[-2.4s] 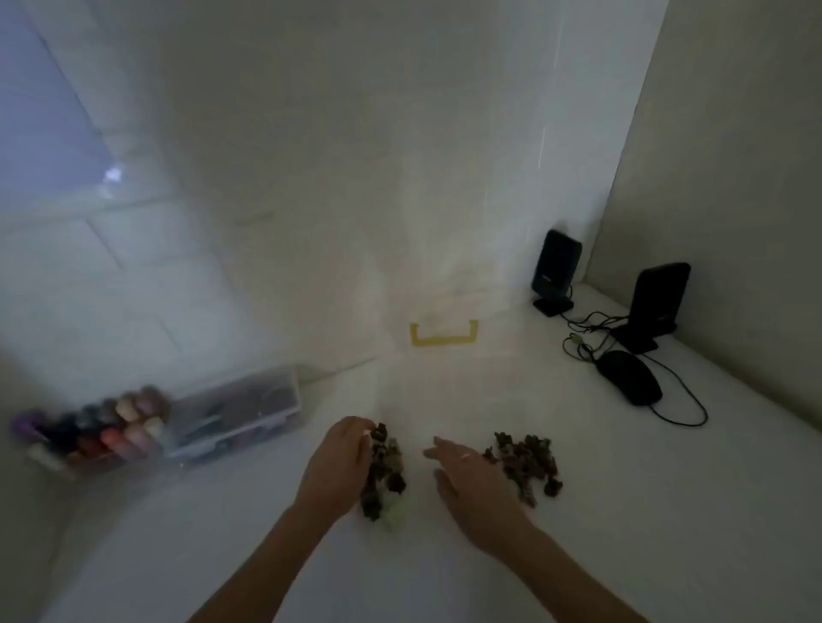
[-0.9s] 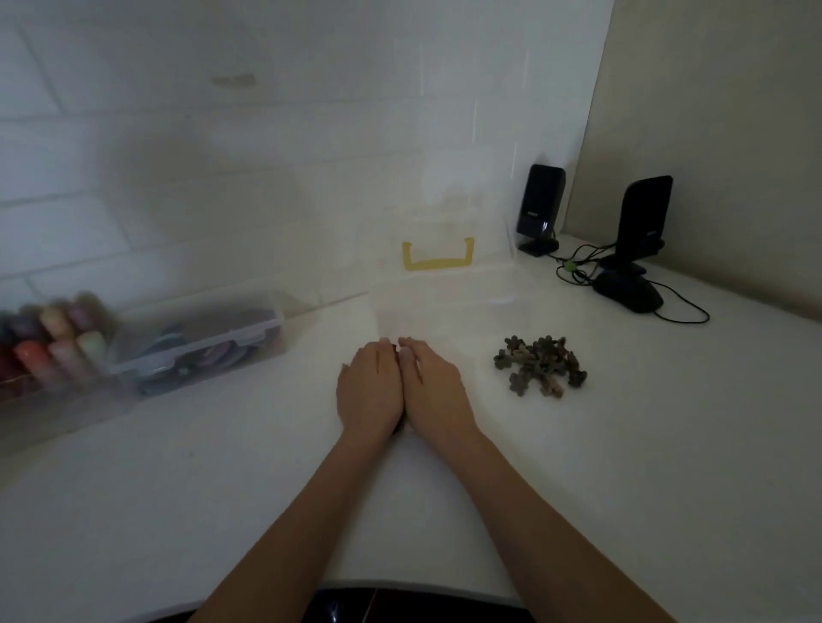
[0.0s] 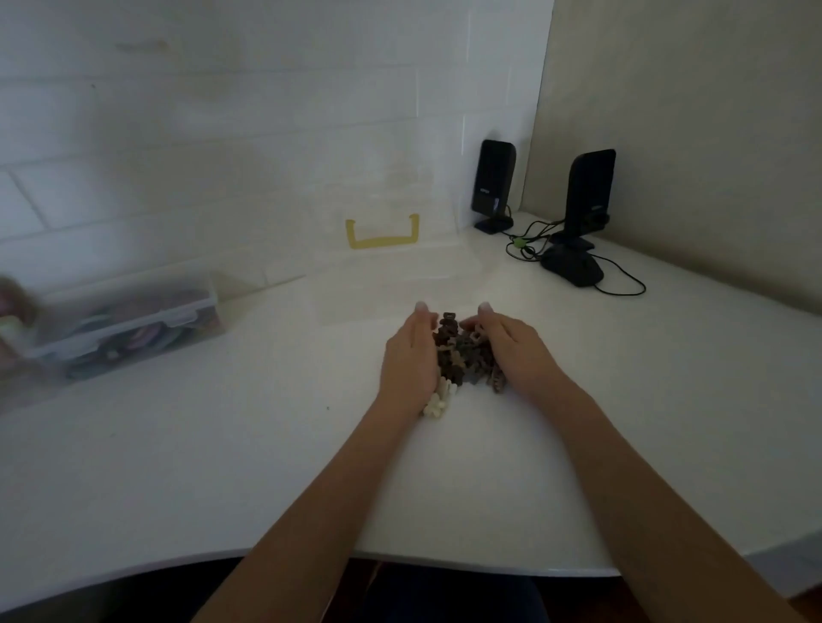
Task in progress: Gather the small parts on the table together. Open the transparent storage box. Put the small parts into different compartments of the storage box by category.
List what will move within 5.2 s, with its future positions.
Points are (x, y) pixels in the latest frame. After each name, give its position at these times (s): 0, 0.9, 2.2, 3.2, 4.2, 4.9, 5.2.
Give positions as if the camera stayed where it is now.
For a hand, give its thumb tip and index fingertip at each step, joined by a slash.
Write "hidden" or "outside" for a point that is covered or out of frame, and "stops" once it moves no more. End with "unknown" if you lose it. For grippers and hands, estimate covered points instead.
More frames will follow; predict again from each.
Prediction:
transparent compartment box with yellow handle: (389, 261) (389, 261) (378, 289) (362, 288) (360, 290) (362, 305) (362, 301)
pile of small brown and cream hair clips: (450, 357) (465, 400) (400, 397) stops
pile of small brown hair clips: (480, 358) (502, 407) (441, 411) stops
dark brown square hair clip: hidden hidden hidden (430, 346) (291, 329) (285, 368) (284, 369)
left hand: (419, 301)/(443, 316) (408, 319)/(425, 318) (304, 289)/(299, 296) (262, 301)/(256, 274) (244, 285)/(259, 301) (243, 279)/(270, 278) (243, 275)/(273, 285)
right hand: (483, 302)/(460, 323) (511, 335)/(491, 347) (453, 299)/(437, 275) (426, 343)/(418, 334) (279, 335)/(285, 319) (410, 371)/(394, 361) (406, 373)/(381, 372)

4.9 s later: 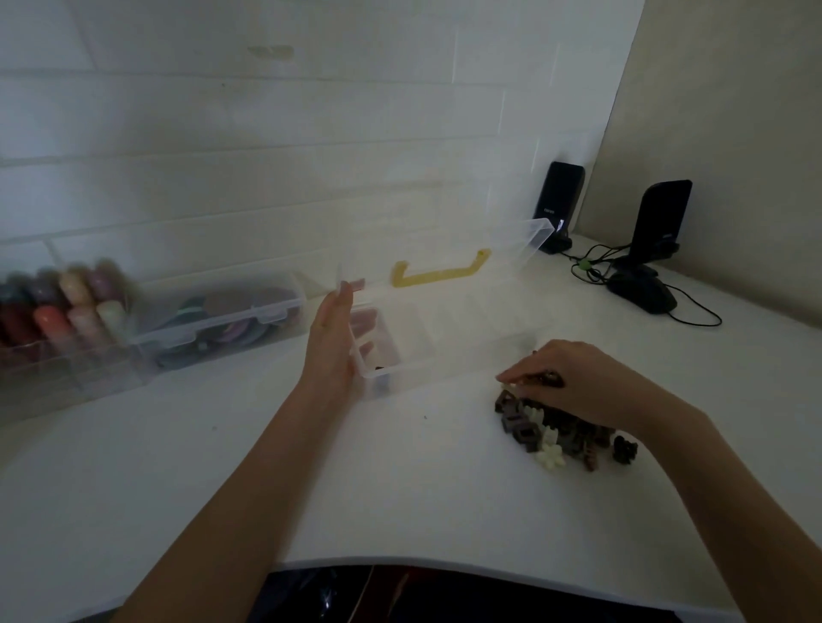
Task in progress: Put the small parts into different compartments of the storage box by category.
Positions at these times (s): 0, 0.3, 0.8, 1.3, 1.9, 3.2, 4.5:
transparent compartment box with yellow handle: (441, 315) (444, 310) (437, 308) (438, 300) (439, 307) (451, 292) (456, 310)
dark brown square hair clip: (380, 372) (382, 374) (374, 375) (379, 379) (387, 374) (398, 378) (405, 378)
brown rectangular hair clip: (506, 402) (505, 402) (497, 372) (371, 365) (377, 358) (389, 359) (392, 363)
pale yellow square hair clip: hidden hidden hidden hidden (498, 373) (386, 336) (395, 379)
left hand: (348, 281)/(372, 282) (351, 277)/(375, 290) (337, 270)/(364, 289) (338, 279)/(368, 292) (376, 294)/(380, 294) (393, 297)/(396, 290) (402, 338)/(403, 292)
right hand: (512, 386)/(492, 375) (504, 388)/(477, 385) (494, 370)/(492, 368) (416, 335)/(403, 325) (516, 375)/(496, 356) (390, 333)/(396, 324) (490, 360)/(482, 351)

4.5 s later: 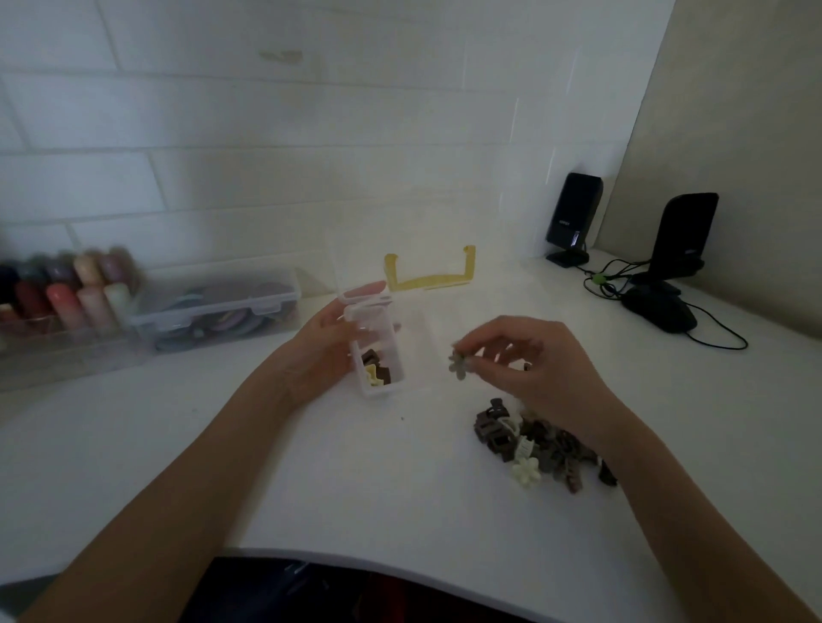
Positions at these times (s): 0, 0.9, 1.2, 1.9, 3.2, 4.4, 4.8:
dark brown square hair clip: (383, 375) (368, 367) (369, 369) (361, 366) (376, 372) stops
brown rectangular hair clip: (370, 358) (355, 350) (356, 351) (350, 349) (364, 355) stops
pale yellow square hair clip: (372, 375) (355, 366) (356, 368) (349, 366) (364, 374) stops
olive flower hair clip: (459, 364) (396, 365) (397, 368) (388, 366) (404, 373) (397, 375) (400, 378)
small dark brown hair clip: hidden (496, 404) (490, 404) (427, 363) (443, 371) stops
small cream hair clip: hidden (510, 423) (510, 423) hidden (440, 356) stops
gray-brown rectangular hair clip: (487, 428) (487, 428) (487, 428) (487, 428) (487, 428) (475, 348) (368, 347)
left hand: (377, 332)/(391, 290) (364, 313)/(375, 279) (362, 313)/(379, 279) (357, 321)/(373, 278) (367, 338)/(390, 285) (361, 343)/(388, 287) (367, 324)/(392, 287)
right hand: (467, 361)/(457, 350) (492, 396)/(479, 389) (488, 400)/(485, 400) (477, 368)/(470, 369) (450, 358)/(435, 328) (479, 339)/(474, 338) (367, 337)/(369, 334)

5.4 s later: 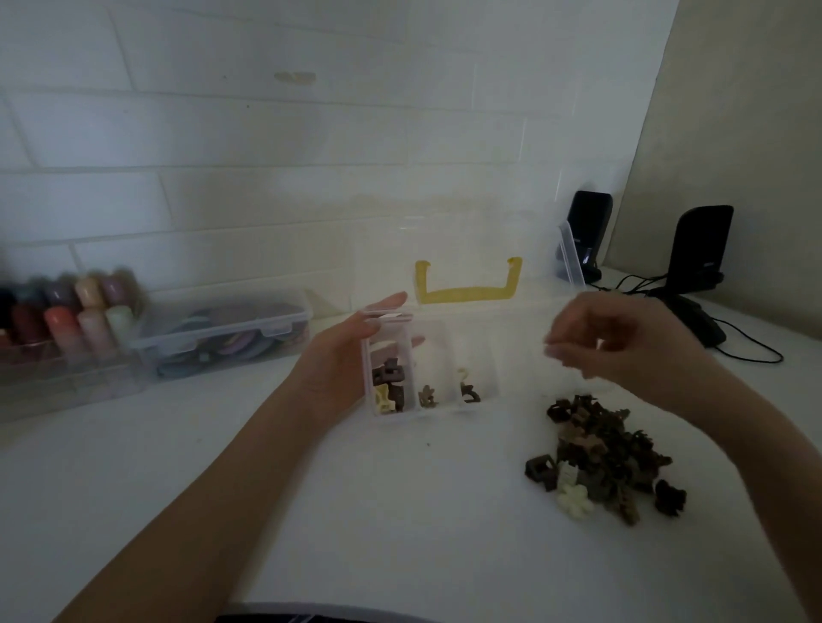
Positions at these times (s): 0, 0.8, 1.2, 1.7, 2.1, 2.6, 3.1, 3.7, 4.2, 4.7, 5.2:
dark square claw hair clip: (542, 471) (501, 431) (499, 348) (489, 343) (473, 356) (429, 360) (388, 363) stops
cream claw hair clip: (568, 475) (568, 475) (568, 475) (568, 475) (568, 475) (568, 475) (568, 475) (568, 475) (556, 475) (543, 526) (544, 568)
right hand: (542, 352)/(544, 343) (487, 427)/(506, 424) (501, 339)/(508, 348) (496, 361)/(505, 346) (477, 366)/(486, 350) (419, 379)/(402, 381) (544, 416)/(531, 411) (571, 461)/(534, 448) (556, 492)/(514, 475) (537, 434)/(517, 433) (573, 580)/(506, 539)

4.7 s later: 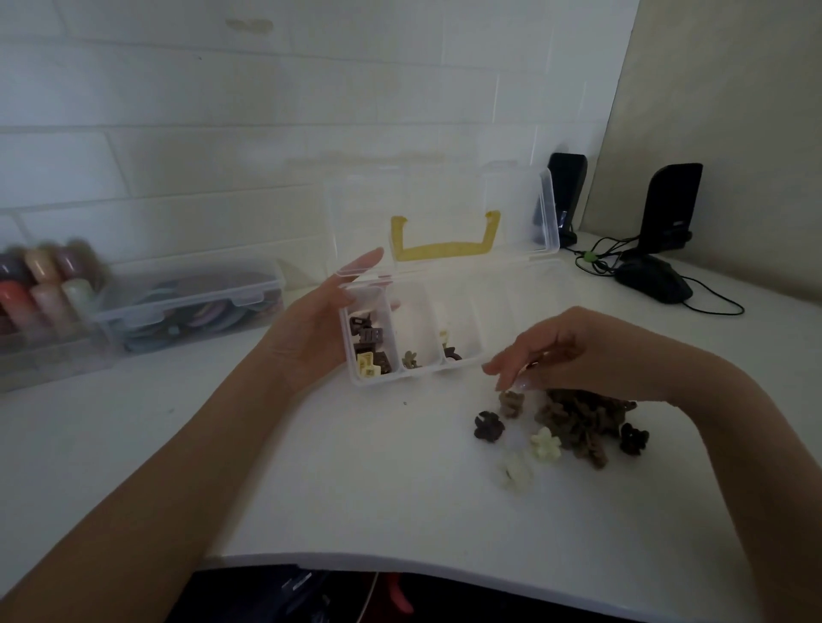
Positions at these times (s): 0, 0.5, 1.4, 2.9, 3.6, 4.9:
cream claw hair clip: (516, 471) (516, 507) (465, 328) (451, 356) (452, 355) hidden
dark brown flower hair clip: (488, 426) (488, 426) (488, 426) (495, 426) (501, 428) (409, 350)
cream flower hair clip: (546, 444) (546, 444) (546, 444) (546, 444) (542, 441) (515, 424)
right hand: (510, 386)/(491, 386) (543, 516)/(479, 482) (465, 341)/(475, 333) (491, 419)/(471, 402) (540, 460)/(532, 413) (440, 343)/(427, 329)

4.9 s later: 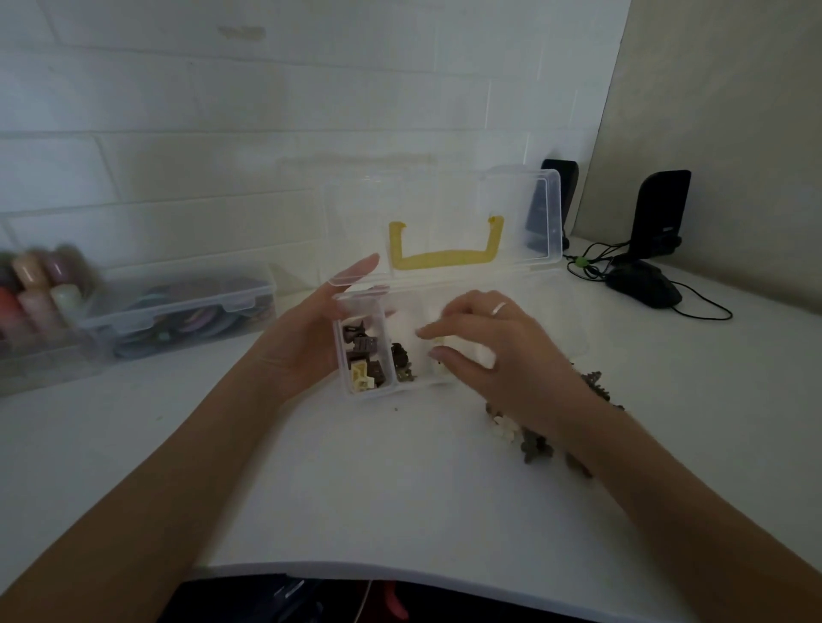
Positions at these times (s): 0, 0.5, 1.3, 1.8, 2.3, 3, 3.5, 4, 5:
tan flower hair clip: (495, 409) (495, 409) (445, 348) (408, 337) (406, 340) (405, 339) (403, 337) (398, 321) (402, 339)
cream flower hair clip: (506, 428) (506, 428) (506, 428) (506, 428) (499, 431) (424, 327) (410, 371) stops
right hand: (431, 349)/(418, 335) (487, 384)/(469, 376) (442, 349)/(438, 336) (438, 369)/(442, 357) (492, 455)/(476, 416) (420, 339)/(417, 310) (397, 342)/(402, 349) (395, 346)/(405, 338) (484, 330)/(471, 332)

